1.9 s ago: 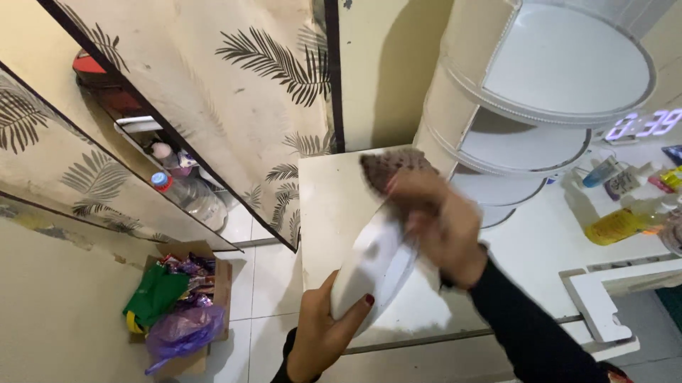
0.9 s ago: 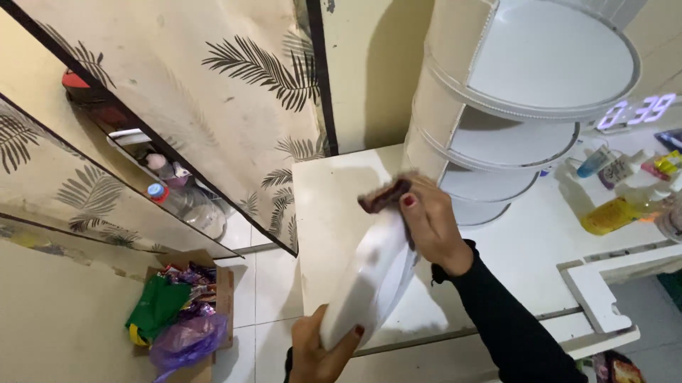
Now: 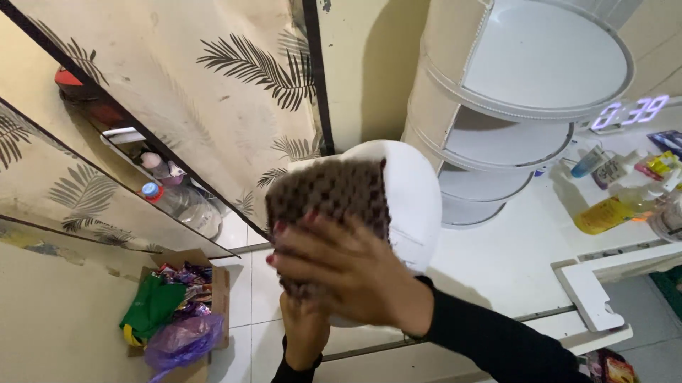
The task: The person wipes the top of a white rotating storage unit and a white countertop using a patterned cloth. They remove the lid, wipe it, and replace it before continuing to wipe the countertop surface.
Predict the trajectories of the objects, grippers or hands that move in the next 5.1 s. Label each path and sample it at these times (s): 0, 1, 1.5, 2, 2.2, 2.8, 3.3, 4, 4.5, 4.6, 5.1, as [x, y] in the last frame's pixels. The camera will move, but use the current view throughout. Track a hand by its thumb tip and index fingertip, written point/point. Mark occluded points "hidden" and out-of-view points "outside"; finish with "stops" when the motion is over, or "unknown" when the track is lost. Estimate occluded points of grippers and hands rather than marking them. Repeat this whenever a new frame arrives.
round white plastic lid: [373, 229] [357, 246] [323, 230] [350, 234] [358, 239] [359, 259] [354, 250] [361, 246] [339, 239] [349, 243] [354, 270]
brown patterned cloth: [328, 213] [372, 222] [401, 252] [450, 257] [472, 221] [394, 263] [380, 251] [379, 246] [425, 236] [418, 228] [351, 200]
left hand: [332, 293]/[328, 278] [332, 282]/[332, 265] [301, 281]/[301, 268] [304, 274]/[309, 257] [320, 275]/[324, 260] [320, 290]/[326, 277] [317, 287]/[322, 269] [331, 287]/[333, 274] [313, 281]/[318, 269] [323, 285]/[327, 274] [347, 317]/[344, 321]
right hand: [307, 285]/[278, 256] [358, 253]/[364, 216] [399, 272]/[399, 244] [460, 251]/[458, 236] [478, 236]/[485, 218] [392, 284]/[388, 258] [377, 268]/[369, 246] [380, 261]/[372, 239] [434, 240]/[432, 221] [423, 233]/[422, 214] [359, 211]/[346, 180]

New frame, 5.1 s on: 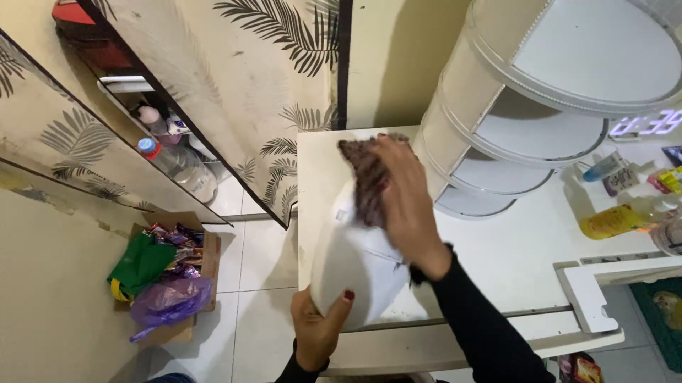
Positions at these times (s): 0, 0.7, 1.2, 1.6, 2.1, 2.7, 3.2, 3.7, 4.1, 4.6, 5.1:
round white plastic lid: [360, 250] [366, 258] [370, 272] [369, 227] [372, 225] [360, 237] [356, 222] [359, 234] [358, 236] [345, 215] [335, 207]
brown patterned cloth: [371, 176] [395, 179] [373, 192] [329, 236] [345, 222] [431, 152] [374, 246] [390, 230] [387, 238] [385, 216] [375, 234]
left hand: [349, 296]/[346, 300] [329, 306]/[331, 297] [342, 303]/[341, 302] [339, 291]/[333, 263] [345, 289]/[335, 273] [322, 289]/[327, 266] [334, 285]/[336, 284] [342, 292]/[335, 292] [343, 288]/[341, 289] [331, 263]/[318, 246] [290, 254]/[304, 249]
right hand: [380, 188]/[367, 155] [404, 175]/[398, 160] [383, 194]/[389, 184] [316, 287]/[305, 259] [334, 239]/[326, 203] [442, 157]/[446, 142] [370, 271]/[366, 245] [386, 245]/[383, 231] [384, 245]/[385, 230] [381, 235]/[379, 216] [364, 255]/[363, 245]

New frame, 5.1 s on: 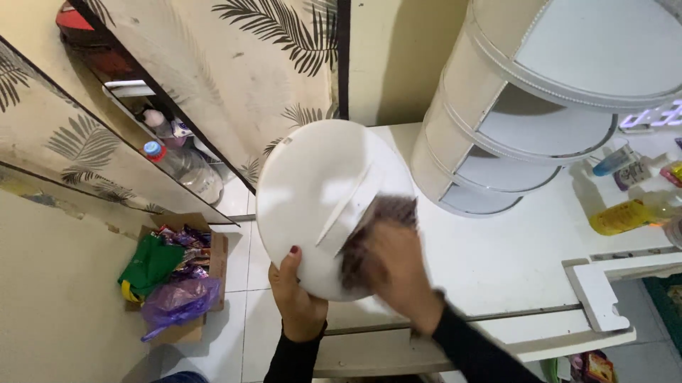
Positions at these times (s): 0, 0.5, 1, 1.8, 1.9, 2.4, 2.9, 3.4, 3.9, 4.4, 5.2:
round white plastic lid: [337, 210] [337, 213] [332, 208] [339, 205] [337, 203] [358, 219] [396, 269] [381, 237] [376, 230] [365, 241] [360, 193]
brown patterned cloth: [378, 236] [380, 224] [382, 225] [360, 267] [380, 252] [429, 189] [435, 207] [329, 229] [358, 199] [408, 172] [434, 219]
left hand: [293, 258]/[306, 252] [319, 274]/[297, 251] [291, 261]/[305, 249] [279, 255]/[298, 252] [279, 258]/[295, 250] [290, 259]/[309, 248] [343, 288]/[343, 233] [350, 265]/[342, 243] [340, 261]/[328, 244] [317, 254]/[309, 240] [309, 238]/[312, 218]
right hand: [367, 258]/[366, 248] [378, 245]/[375, 226] [377, 244]/[376, 231] [347, 308]/[338, 297] [368, 283]/[356, 267] [417, 193]/[431, 170] [428, 193]/[445, 222] [316, 288]/[302, 249] [346, 251]/[335, 208] [410, 175]/[414, 157] [428, 220]/[432, 214]

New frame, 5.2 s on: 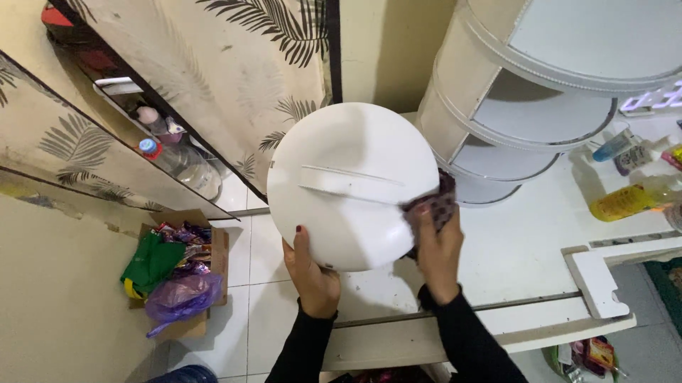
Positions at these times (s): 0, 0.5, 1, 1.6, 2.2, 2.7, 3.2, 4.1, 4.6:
round white plastic lid: [353, 187] [373, 183] [299, 186] [373, 191] [534, 130] [628, 200] [667, 201] outside outside
brown patterned cloth: [430, 211] [349, 251] [519, 216] [434, 239] stops
left hand: [301, 234]/[304, 213] [298, 234]/[306, 221] [236, 236]/[241, 219] [287, 243]/[290, 213] [364, 199]/[356, 165] [440, 195]/[437, 166] [516, 232]/[520, 200] outside outside
right hand: [423, 212]/[427, 206] [332, 274]/[326, 241] [511, 229]/[526, 202] [469, 278]/[500, 243] [608, 258]/outside outside [651, 269]/outside outside outside

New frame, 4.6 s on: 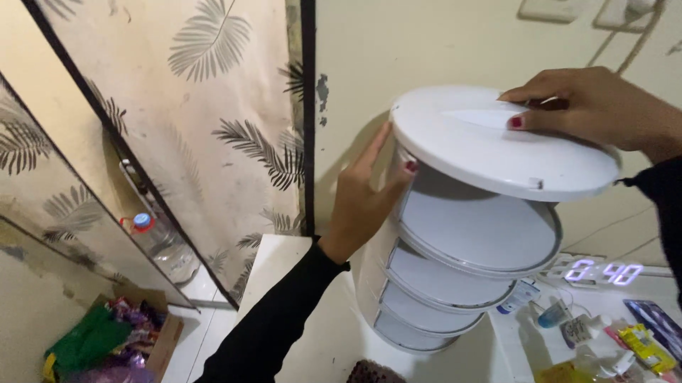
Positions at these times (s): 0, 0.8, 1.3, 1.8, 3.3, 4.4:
round white plastic lid: [504, 140] [516, 122] hidden hidden [498, 147] [497, 149]
left hand: [414, 169]/[385, 123] [428, 181]/[391, 123] [424, 177]/[394, 125] [431, 178]/[402, 123] [422, 182]/[391, 129] [412, 173]/[389, 125]
right hand: [522, 121]/[513, 100] [543, 100]/[518, 94] unknown

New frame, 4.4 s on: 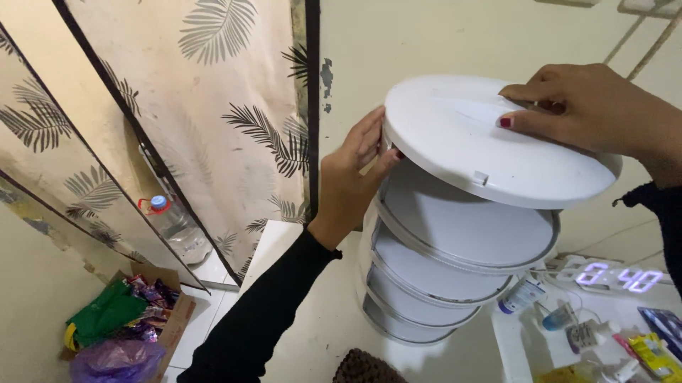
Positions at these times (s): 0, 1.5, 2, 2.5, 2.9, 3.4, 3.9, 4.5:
round white plastic lid: [501, 138] [567, 150] [570, 149] [553, 162] [498, 139] [505, 143] [531, 143] [533, 140]
left hand: [401, 158]/[379, 108] [564, 207]/[618, 174] [576, 206]/[632, 172] [417, 146]/[404, 95] [395, 181]/[375, 118] [383, 182]/[378, 143] [393, 194]/[383, 141] [395, 195]/[383, 145]
right hand: [513, 118]/[516, 93] [574, 236]/[626, 205] [577, 228]/[629, 211] [589, 239]/[636, 205] [485, 221]/[516, 147] [529, 123]/[518, 83] [530, 112]/[534, 93] [516, 108]/[562, 99]

